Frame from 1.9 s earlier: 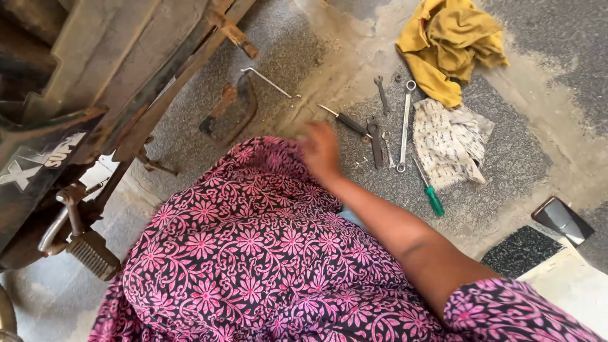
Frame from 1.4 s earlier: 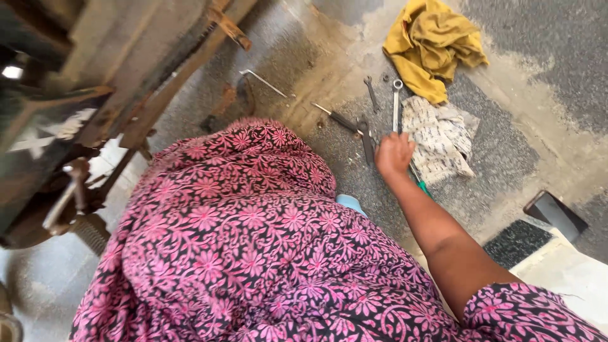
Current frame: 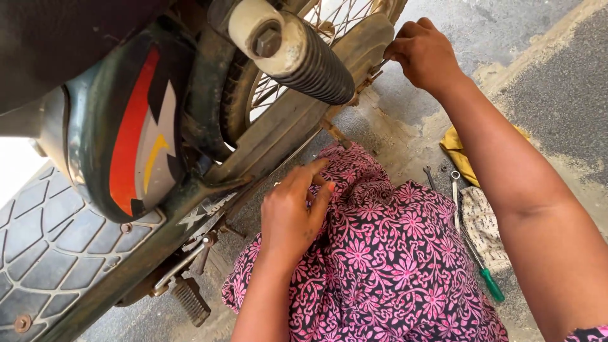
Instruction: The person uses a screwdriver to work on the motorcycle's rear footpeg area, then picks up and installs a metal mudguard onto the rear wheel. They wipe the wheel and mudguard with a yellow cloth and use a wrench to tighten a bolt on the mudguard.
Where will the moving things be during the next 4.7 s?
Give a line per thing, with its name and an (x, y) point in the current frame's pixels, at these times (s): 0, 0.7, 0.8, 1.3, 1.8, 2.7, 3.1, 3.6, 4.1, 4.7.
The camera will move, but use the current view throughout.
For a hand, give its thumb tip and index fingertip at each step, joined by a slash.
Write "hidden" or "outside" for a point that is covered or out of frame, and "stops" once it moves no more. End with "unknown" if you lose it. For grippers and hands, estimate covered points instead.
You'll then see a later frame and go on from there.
small silver open-end wrench: (380, 65) (379, 68) (382, 69) (382, 84) (415, 93) (430, 150) (409, 156) stops
small dark open-end wrench: (430, 179) (430, 179) (430, 179) (430, 179) (430, 179) (430, 179) (430, 179) (453, 176) (443, 133) (401, 64)
left hand: (332, 186)/(325, 161) (328, 186)/(320, 164) (325, 186)/(318, 164) (319, 186)/(313, 163) (343, 213)/(339, 187) (332, 195)/(325, 175) (324, 189)/(315, 169) (328, 183)/(321, 165) stops
right hand: (390, 54)/(388, 55) (388, 59)/(387, 57) (390, 66)/(387, 64) (387, 93)/(386, 88) (424, 96)/(422, 89) (422, 157)/(430, 137) (442, 189)/(442, 190) (432, 198)/(436, 195) (428, 155)/(429, 155) (411, 59)/(403, 63)

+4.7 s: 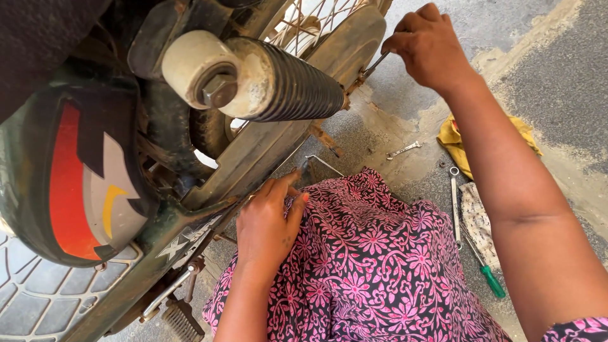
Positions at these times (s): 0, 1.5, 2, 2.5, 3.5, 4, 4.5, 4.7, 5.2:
small dark open-end wrench: (376, 64) (378, 73) hidden hidden (361, 64) (355, 67) (378, 66) (385, 110) (399, 185)
left hand: (306, 196)/(297, 174) (300, 184)/(288, 165) (304, 175)/(291, 157) (311, 175)/(298, 162) (297, 188)/(287, 170) (300, 188)/(289, 171) (308, 189)/(296, 171) (303, 186)/(290, 170) (288, 190)/(279, 171)
right hand: (396, 45)/(387, 50) (398, 78)/(399, 74) unknown

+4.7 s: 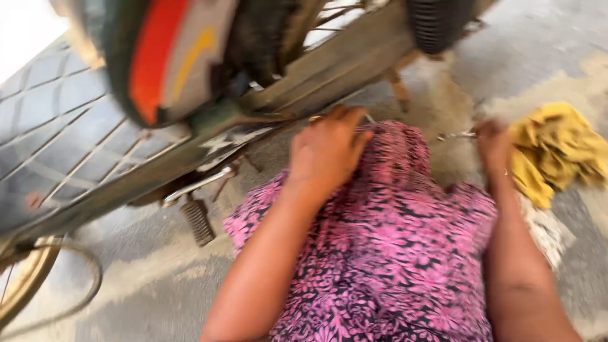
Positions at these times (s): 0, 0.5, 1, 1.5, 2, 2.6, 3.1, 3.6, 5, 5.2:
small dark open-end wrench: (473, 91) (442, 178) (442, 178) (442, 178) (442, 178) (442, 178) (442, 178) hidden hidden hidden
flat black multi-spanner: hidden (429, 201) (429, 201) (429, 201) (429, 201) (429, 201) (428, 196) (488, 89) outside outside
left hand: (369, 134)/(362, 113) (353, 132)/(352, 109) (336, 124)/(332, 108) (334, 132)/(329, 114) (278, 149)/(265, 135) (261, 150)/(250, 137) (296, 154)/(287, 131) (359, 122)/(353, 96) (406, 88)/(402, 65) (424, 90)/(420, 66)
right hand: (485, 123)/(479, 129) (447, 206)/(451, 199) (475, 237)/(476, 233) (450, 234)/(459, 234) (451, 209)/(468, 198) (436, 202)/(446, 201) (426, 203)/(435, 203) (508, 99)/(505, 94) outside (549, 14)/outside

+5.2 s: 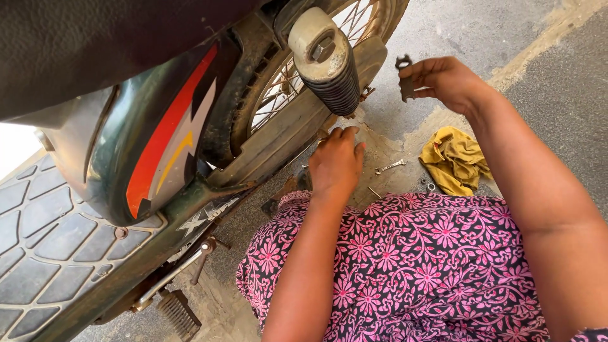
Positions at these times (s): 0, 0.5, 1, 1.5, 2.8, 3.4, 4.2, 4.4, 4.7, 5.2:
flat black multi-spanner: (406, 79) (399, 98) (384, 93) (397, 73) (396, 66) (397, 64) (394, 71) (394, 72) (394, 72) (381, 100)
left hand: (362, 145)/(354, 130) (368, 148)/(359, 132) (340, 155)/(330, 141) (333, 158)/(323, 145) (330, 160)/(321, 146) (327, 160)/(317, 148) (327, 161)/(317, 149) (328, 161)/(318, 148) (328, 161)/(318, 149) (318, 167)/(307, 155)
right hand: (417, 84)/(403, 74) (393, 96)/(397, 97) (392, 91)/(394, 87) (409, 69)/(395, 73) (398, 69)/(388, 73) (397, 70)/(389, 73) (399, 73)/(391, 76) (397, 74)/(389, 77) (398, 75)/(387, 77) (384, 98)/(381, 98)

